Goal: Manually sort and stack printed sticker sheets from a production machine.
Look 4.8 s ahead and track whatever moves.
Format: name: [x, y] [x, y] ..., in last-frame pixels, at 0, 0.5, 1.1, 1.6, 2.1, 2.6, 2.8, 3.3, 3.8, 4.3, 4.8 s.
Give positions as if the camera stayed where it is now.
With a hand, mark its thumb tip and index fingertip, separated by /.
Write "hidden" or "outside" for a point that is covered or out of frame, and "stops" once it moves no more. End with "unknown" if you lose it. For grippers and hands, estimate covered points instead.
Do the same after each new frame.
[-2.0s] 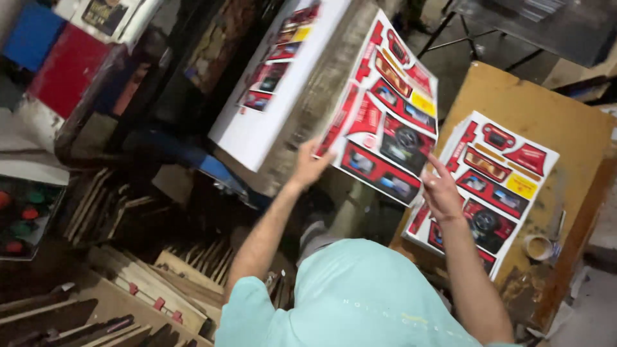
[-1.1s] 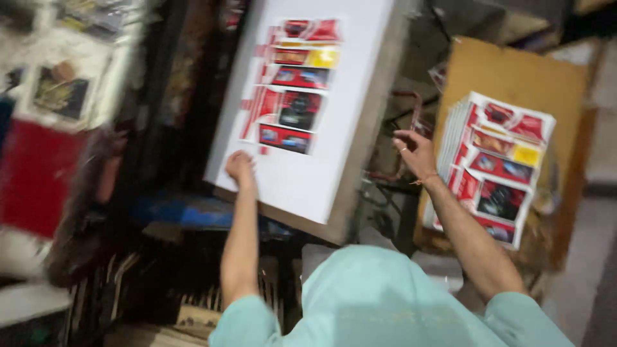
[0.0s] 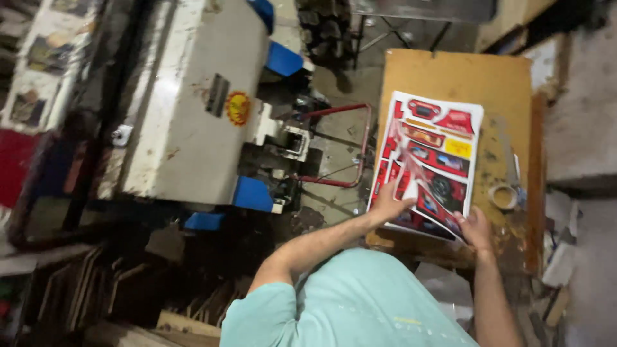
red car sticker sheet: [426, 178] [251, 93] [213, 90] [106, 23] [106, 23] [106, 23] [106, 23] [106, 23] hidden hidden hidden
red car sticker sheet: [443, 130] [443, 130] [443, 130] [444, 159] [437, 161] [417, 147] [352, 122] [281, 102] outside stops
red car sticker sheet: hidden hidden hidden hidden hidden [449, 150] [449, 150] [449, 150] [449, 150] [459, 158] [435, 158]
left hand: [412, 199]/[404, 177] [256, 152]/[254, 145] [247, 147]/[241, 149] [205, 173]/[212, 180] [394, 231]/[392, 222] [395, 181]/[393, 165] [310, 152]/[309, 143] [243, 141]/[238, 144] [231, 158]/[230, 157] [309, 181]/[316, 174] [419, 203]/[416, 199]
right hand: [452, 213]/[459, 204] [339, 150]/[341, 133] [313, 131]/[315, 122] [385, 190]/[400, 190] [391, 201]/[398, 199] [434, 206]/[430, 190] [384, 169]/[375, 152] [306, 135]/[311, 122] [321, 134]/[325, 124] [394, 200]/[404, 205] [437, 203]/[442, 195]

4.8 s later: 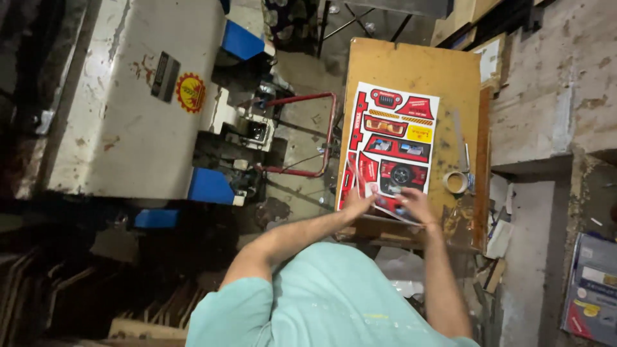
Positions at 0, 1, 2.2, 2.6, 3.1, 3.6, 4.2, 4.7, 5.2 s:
red car sticker sheet: [393, 154] [239, 92] hidden hidden outside stops
red car sticker sheet: hidden [377, 130] [404, 160] [393, 158] [268, 70] [245, 84] outside stops
red car sticker sheet: hidden hidden hidden hidden [408, 133] [408, 133] [397, 138] [384, 140] [387, 143]
left hand: [380, 199]/[377, 195] [195, 137]/[191, 139] [359, 225]/[360, 210] [375, 185]/[371, 177] [227, 139]/[225, 134] [208, 126]/[201, 130] [177, 132]/[173, 127] [337, 187]/[334, 180] [363, 163]/[356, 152]
right hand: [396, 197]/[400, 189] [269, 126]/[273, 118] [357, 191]/[370, 193] [411, 196]/[417, 190] [311, 139]/[310, 120] [278, 123]/[280, 111] [337, 171]/[356, 174] [336, 175]/[350, 168] [408, 177]/[410, 171]

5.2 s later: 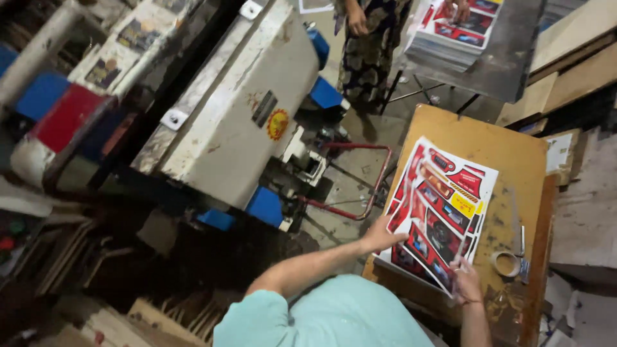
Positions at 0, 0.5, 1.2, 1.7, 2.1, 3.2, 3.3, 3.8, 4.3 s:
red car sticker sheet: [434, 222] [323, 123] [456, 9] stops
red car sticker sheet: hidden [448, 203] [448, 203] [439, 216] [423, 214] [304, 122] [305, 123] outside outside
red car sticker sheet: hidden hidden hidden hidden hidden [393, 169] [393, 169] [393, 169] [432, 200]
left hand: [406, 235]/[401, 222] [273, 167]/[273, 165] [244, 164]/[240, 164] [307, 187]/[310, 190] [394, 270]/[394, 266] [258, 149]/[256, 149] [256, 149]/[252, 150] [231, 160]/[229, 162] [349, 206]/[351, 202]
right hand: [451, 263]/[454, 257] [337, 175]/[341, 163] [329, 160]/[332, 152] [377, 234]/[389, 234] [390, 236]/[396, 235] [317, 162]/[325, 152] [320, 163]/[326, 153] [352, 171]/[360, 169] [382, 222]/[391, 225]

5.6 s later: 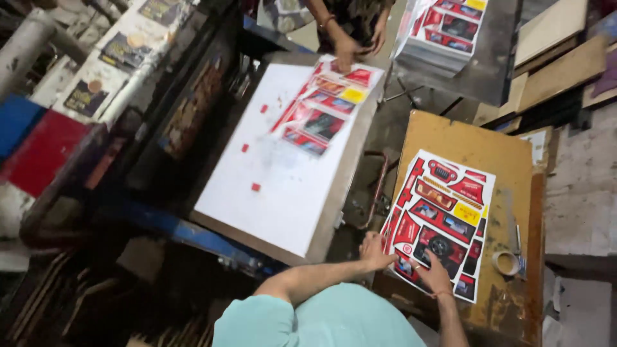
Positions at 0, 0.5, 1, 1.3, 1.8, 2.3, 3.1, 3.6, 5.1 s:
red car sticker sheet: [439, 220] [440, 214] [454, 203] [431, 212] [436, 223] [327, 124] [445, 14] stops
red car sticker sheet: hidden hidden hidden hidden hidden [433, 193] [433, 193] [454, 203] [289, 115]
left hand: [396, 259]/[385, 239] [399, 253]/[398, 247] [443, 229]/[442, 222] [363, 232]/[362, 233] [417, 221]/[413, 207] [279, 173]/[277, 169] [240, 173]/[233, 171] [332, 207]/[330, 201] [264, 157]/[259, 157]
right hand: [410, 260]/[427, 247] [455, 253]/[469, 252] [478, 237]/[494, 235] [416, 263]/[431, 244] [440, 266]/[451, 259] [357, 187]/[356, 173] [356, 173]/[359, 170] [399, 235]/[408, 236] [324, 165]/[329, 156]

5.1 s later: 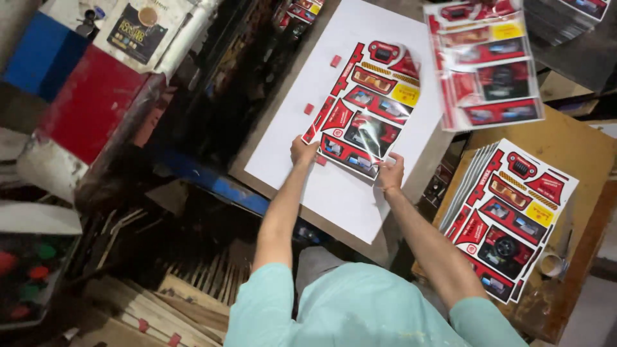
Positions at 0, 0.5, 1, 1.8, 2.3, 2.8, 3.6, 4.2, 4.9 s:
red car sticker sheet: [368, 108] outside stops
red car sticker sheet: [513, 217] [513, 217] [505, 243] [512, 225] [380, 105] [351, 97] hidden hidden outside
red car sticker sheet: hidden hidden hidden [507, 217] [507, 217] [507, 217] [491, 228] [494, 221] [376, 107]
left hand: [319, 142]/[311, 139] [288, 146]/[281, 141] [405, 225]/[404, 217] [489, 262]/[489, 241] [324, 149]/[320, 143] [301, 137]/[295, 138] [435, 260]/[434, 246] [452, 253]/[441, 227] [321, 133]/[312, 128]
right hand: [383, 163]/[391, 153] [432, 187]/[436, 183] [442, 243]/[447, 244] [485, 267]/[483, 248] [390, 167]/[397, 154] [390, 155]/[392, 147] [442, 239]/[450, 244] [470, 252]/[473, 246] [388, 153]/[398, 143]

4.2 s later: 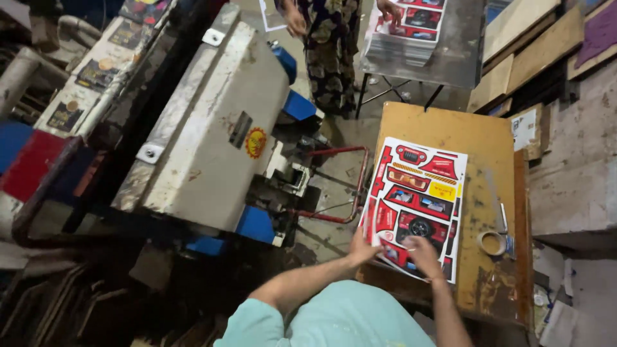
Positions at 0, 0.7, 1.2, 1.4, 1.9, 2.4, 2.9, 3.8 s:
red car sticker sheet: [415, 207] [283, 141] [231, 125] [231, 125] [231, 125] [231, 125] [231, 125] hidden
red car sticker sheet: hidden [348, 178] [348, 178] [393, 192] [410, 194] [403, 194] [396, 200] [410, 201]
left hand: [383, 247]/[370, 226] [254, 174]/[249, 173] [224, 184]/[219, 184] [224, 179]/[222, 175] [345, 225]/[343, 215] [372, 216]/[369, 209] [354, 227]/[356, 229] [353, 239]/[354, 233]
right hand: [405, 244]/[411, 238] [312, 175]/[319, 166] [328, 175]/[332, 172] [360, 220]/[383, 226] [356, 217]/[375, 218] [405, 233]/[423, 227] [426, 251]/[434, 244] [402, 227]/[424, 197]

